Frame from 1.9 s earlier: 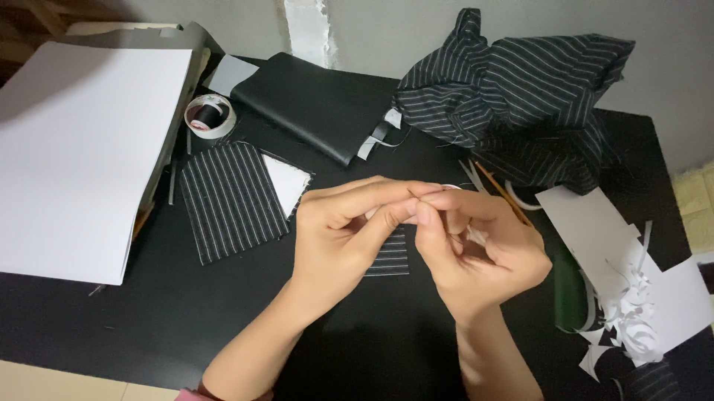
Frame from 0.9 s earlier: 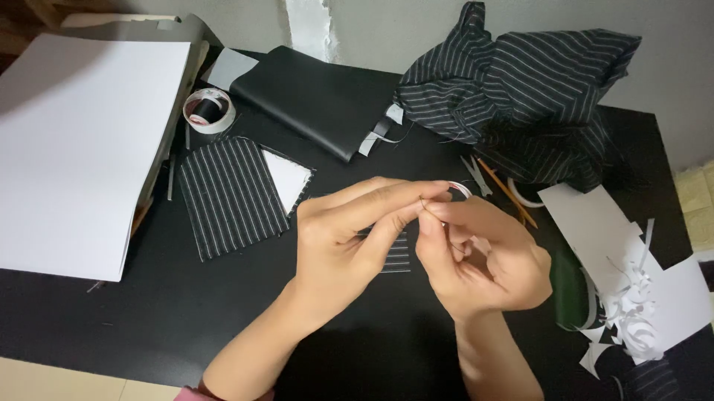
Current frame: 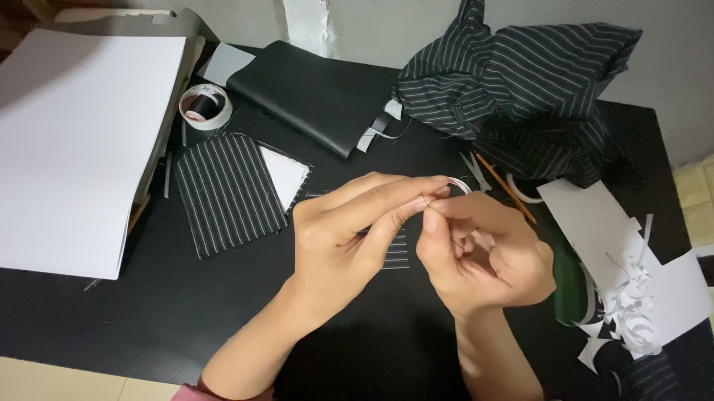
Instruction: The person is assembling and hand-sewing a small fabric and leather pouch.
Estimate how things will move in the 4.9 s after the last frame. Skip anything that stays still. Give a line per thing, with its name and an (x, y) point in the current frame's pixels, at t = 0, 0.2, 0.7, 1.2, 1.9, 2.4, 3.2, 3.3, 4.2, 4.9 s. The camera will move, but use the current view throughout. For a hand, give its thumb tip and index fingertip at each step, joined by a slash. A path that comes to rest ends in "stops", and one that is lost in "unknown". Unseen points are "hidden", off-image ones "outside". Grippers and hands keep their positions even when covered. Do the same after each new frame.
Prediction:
right hand: (436, 206)/(442, 204) (434, 208)/(441, 207) (436, 211)/(440, 210) (438, 211)/(440, 212) (439, 217)/(439, 212) (443, 212)/(449, 198) (437, 224)/(471, 256) (438, 227)/(478, 250) (439, 226)/(441, 230) (439, 217)/(440, 218)

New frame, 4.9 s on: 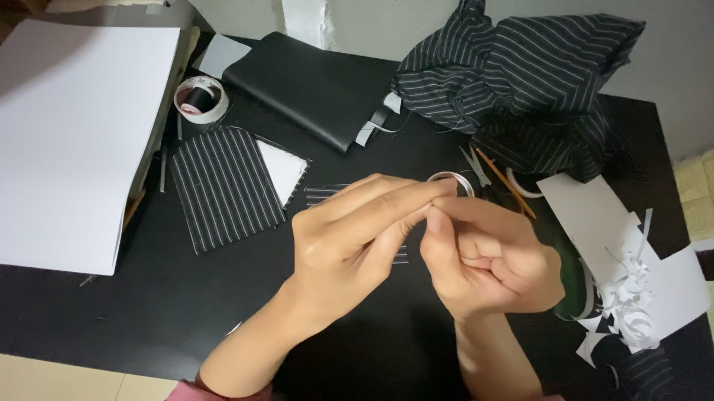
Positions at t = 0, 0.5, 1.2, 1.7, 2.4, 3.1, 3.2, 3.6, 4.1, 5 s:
sewing needle: (434, 206) (434, 207) (435, 213) (434, 210) (442, 175) hidden hidden hidden hidden hidden
strand of black thread: hidden hidden hidden hidden (426, 174) (363, 210) (357, 214) (335, 227) hidden hidden
left hand: (421, 202)/(444, 184) (417, 205)/(442, 185) (411, 203)/(440, 190) (407, 199)/(440, 188) (400, 178)/(419, 151) (367, 195)/(388, 189) (356, 205)/(374, 202) (324, 236)/(326, 238) (203, 278)/(200, 293) (6, 315)/(25, 321)
right hand: (439, 213)/(439, 213) (440, 216)/(446, 207) (447, 224)/(465, 223) (443, 216)/(447, 208) (437, 167)/(429, 184) (502, 139)/(495, 146) (489, 151)/(481, 158) (469, 173)/(471, 181) (456, 186)/(458, 186) (440, 191)/(442, 192)

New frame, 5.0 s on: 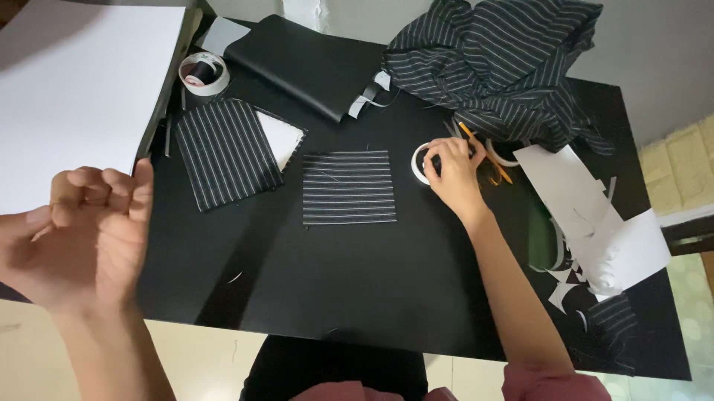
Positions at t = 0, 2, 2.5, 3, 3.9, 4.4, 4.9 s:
orange and black scissors: (485, 165) (450, 215) (447, 215) (505, 208) (496, 204) stops
right hand: (428, 160)/(430, 161) (456, 211)/(465, 252) (449, 214)/(457, 247) (507, 231)/(530, 230) (353, 188)/(356, 189) (388, 180)/(388, 174) (403, 193)/(405, 190)

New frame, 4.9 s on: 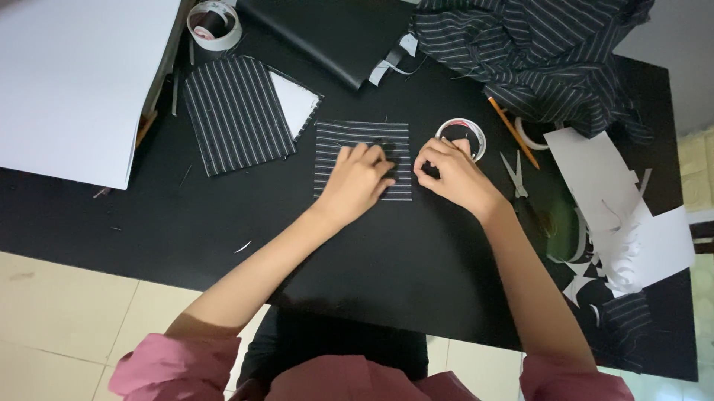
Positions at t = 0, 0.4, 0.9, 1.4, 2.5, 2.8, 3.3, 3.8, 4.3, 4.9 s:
strand of black thread: hidden (410, 166) (407, 168) (427, 132) (418, 117) (415, 120) (402, 121) (421, 91) (421, 125) (446, 87)
left hand: (390, 183)/(390, 171) (397, 180)/(393, 176) (401, 170)/(397, 174) (423, 124)/(417, 155) (406, 102)/(360, 126) (407, 110)/(362, 134) (388, 107)/(347, 131) (382, 100)/(341, 128) (413, 102)/(354, 132) (437, 132)/(414, 162)
right hand: (418, 176)/(420, 172) (421, 166)/(420, 164) (413, 167)/(412, 164) (430, 129)/(429, 134) (428, 135)/(438, 125) (424, 126)/(425, 131) (414, 125)/(414, 142) (467, 106)/(461, 85) (430, 149)/(423, 148) (455, 74)/(442, 81)

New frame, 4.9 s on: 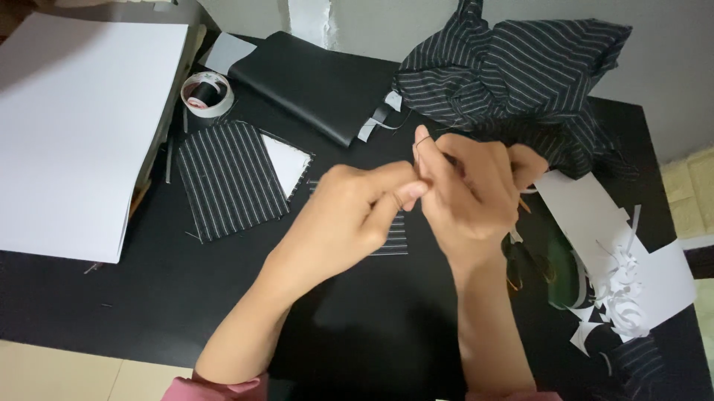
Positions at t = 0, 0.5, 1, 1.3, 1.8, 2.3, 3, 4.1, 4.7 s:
pinstriped fabric square with white backing: (390, 237) (390, 237) (390, 237) (390, 237) (390, 237) (390, 237) (390, 237) (356, 217) (356, 191)
strand of black thread: (422, 145) (421, 159) (408, 165) (388, 161) hidden hidden hidden hidden hidden
left hand: (416, 185)/(398, 213) (401, 159)/(381, 173) (393, 152)/(374, 171) (350, 124)/(351, 155) (294, 171)/(290, 204) (232, 217)/(229, 244) (259, 233)/(265, 239) (330, 188)/(322, 160) (327, 156)/(328, 151)
right hand: (429, 132)/(418, 139) (412, 156)/(438, 177) (400, 160)/(423, 183) (402, 180)/(431, 170) (635, 125)/(663, 113) (694, 201)/(691, 176) (678, 245)/(675, 216) (677, 151)/(655, 136) (611, 126)/(625, 142)

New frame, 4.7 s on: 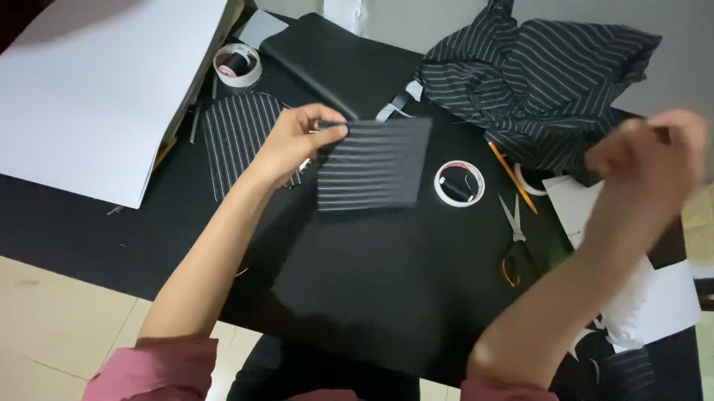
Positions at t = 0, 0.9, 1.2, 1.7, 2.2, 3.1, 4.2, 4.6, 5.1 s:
sewing needle: hidden hidden hidden (491, 159) (499, 140) hidden (446, 126) (453, 130) (446, 120)
pinstriped fabric square with white backing: (370, 164) (397, 227) (390, 217) (403, 178) (424, 155) (411, 123) (387, 151) (397, 161) (396, 137)
left hand: (347, 132)/(349, 127) (368, 144)/(380, 128) (399, 191)/(425, 184) (396, 101)/(410, 105) (431, 97)/(437, 86) (426, 108)/(425, 103) (439, 124)/(437, 132) (442, 128)/(442, 141) (435, 121)/(431, 124)
right hand: (628, 127)/(639, 144) (482, 157)/(487, 111) (444, 184)/(442, 168) (446, 169)/(450, 166) (450, 146)/(459, 142) (489, 134)/(481, 96) (457, 145)/(461, 141) (459, 141)/(461, 147) (455, 141)/(449, 158)

